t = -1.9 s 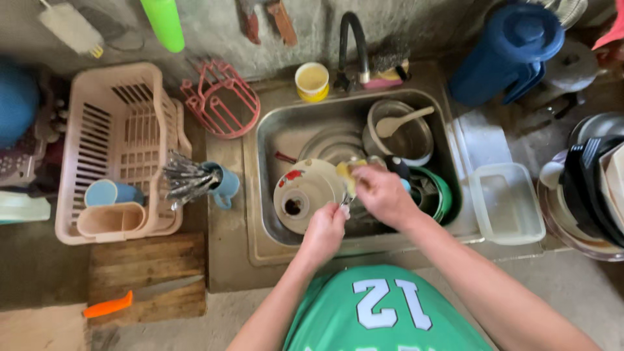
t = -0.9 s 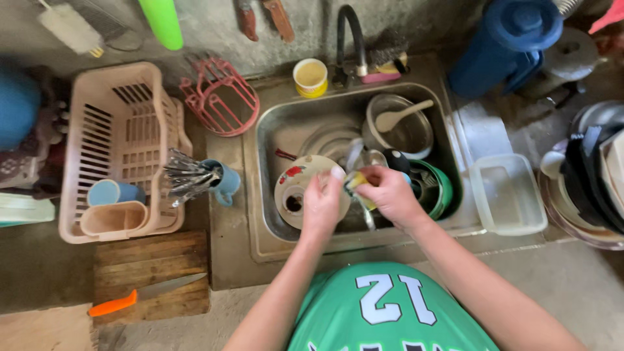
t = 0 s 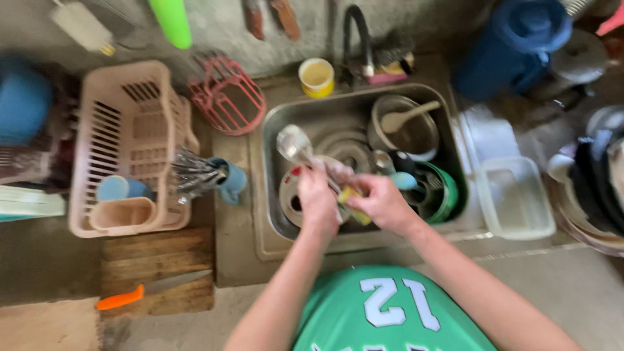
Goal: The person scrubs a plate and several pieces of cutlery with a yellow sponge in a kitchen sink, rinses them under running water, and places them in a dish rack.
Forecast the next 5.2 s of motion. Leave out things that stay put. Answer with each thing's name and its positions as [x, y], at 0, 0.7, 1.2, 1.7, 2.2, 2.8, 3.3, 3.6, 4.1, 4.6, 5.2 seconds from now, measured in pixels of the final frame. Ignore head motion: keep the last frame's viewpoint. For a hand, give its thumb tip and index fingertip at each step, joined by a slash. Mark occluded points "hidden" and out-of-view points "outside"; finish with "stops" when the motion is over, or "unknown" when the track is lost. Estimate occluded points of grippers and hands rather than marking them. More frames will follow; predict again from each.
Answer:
yellow sponge: [354, 204] [345, 221] [393, 185] [470, 181] [456, 198] [433, 185] [378, 173] [381, 165] [374, 178] [365, 204] [373, 196]
large metal serving spoon: [316, 168] [265, 183] [252, 231] [250, 235] stops
small metal spoon: hidden hidden hidden hidden [381, 194] [388, 190] [368, 195] [372, 190] [365, 193] [354, 207] [361, 203]
left hand: [314, 155]/[323, 159] [265, 171]/[285, 180] [255, 228]/[249, 227] [274, 220]/[267, 214] [393, 205]/[383, 199] [384, 190]/[383, 186] [370, 160]/[369, 158] [372, 192]/[376, 197] [367, 193]/[370, 200] [342, 212]/[339, 214] [353, 207]/[344, 209]
right hand: [347, 201]/[342, 192] [342, 215]/[340, 210] [397, 177]/[394, 172] [483, 172]/[480, 167] [468, 192]/[465, 186] [443, 178]/[440, 172] [376, 170]/[378, 161] [384, 159]/[385, 156] [379, 168]/[380, 172] [373, 206]/[369, 204] [382, 194]/[371, 186]

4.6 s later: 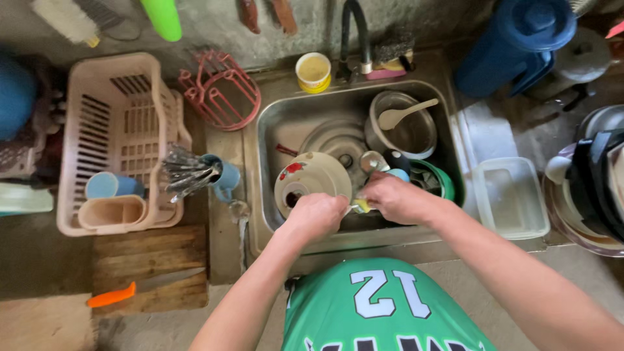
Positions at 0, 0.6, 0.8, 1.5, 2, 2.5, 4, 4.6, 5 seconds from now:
yellow sponge: [362, 204] [370, 196] [375, 196] [365, 181] [407, 155] [349, 202] [384, 195] [459, 187] [445, 186]
small metal spoon: [351, 207] [358, 203] [362, 204] [352, 195] [363, 192] [347, 198] [189, 161] hidden hidden
left hand: [339, 211]/[336, 213] [350, 207]/[341, 208] [352, 209]/[342, 209] [350, 198]/[354, 203] [354, 209]/[357, 219] [339, 185]/[345, 183] [197, 162]/[199, 164] [385, 205]/[371, 206] [379, 204]/[371, 205]
right hand: [370, 206]/[367, 204] [380, 194]/[369, 186] [382, 198]/[371, 192] [375, 179]/[372, 174] [409, 157]/[408, 156] [354, 199]/[355, 196] [384, 191]/[382, 184] [465, 183]/[463, 178] [450, 185]/[448, 175]

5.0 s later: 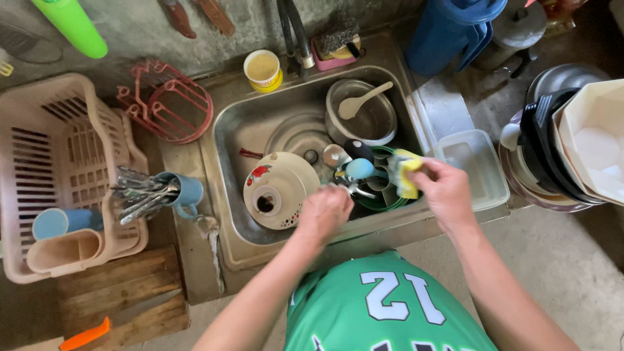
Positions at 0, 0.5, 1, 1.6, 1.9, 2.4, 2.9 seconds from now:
yellow sponge: [406, 174] [338, 162] [334, 167] [334, 172] [339, 185] [339, 195] [342, 210]
small metal cutlery piece: [355, 189] [327, 180] [331, 188] [318, 191] [326, 196] [330, 202] [332, 216]
left hand: [347, 201]/[340, 202] [326, 183]/[328, 181] [332, 188]/[339, 200] [312, 199]/[310, 205] [314, 207]/[312, 207] [317, 215]/[315, 214] [319, 227]/[319, 226]
right hand: [410, 172]/[407, 162] [337, 161]/[335, 153] [336, 159]/[336, 162] [345, 169]/[333, 165] [346, 187]/[336, 185] [347, 196]/[340, 193] [355, 199]/[349, 202]

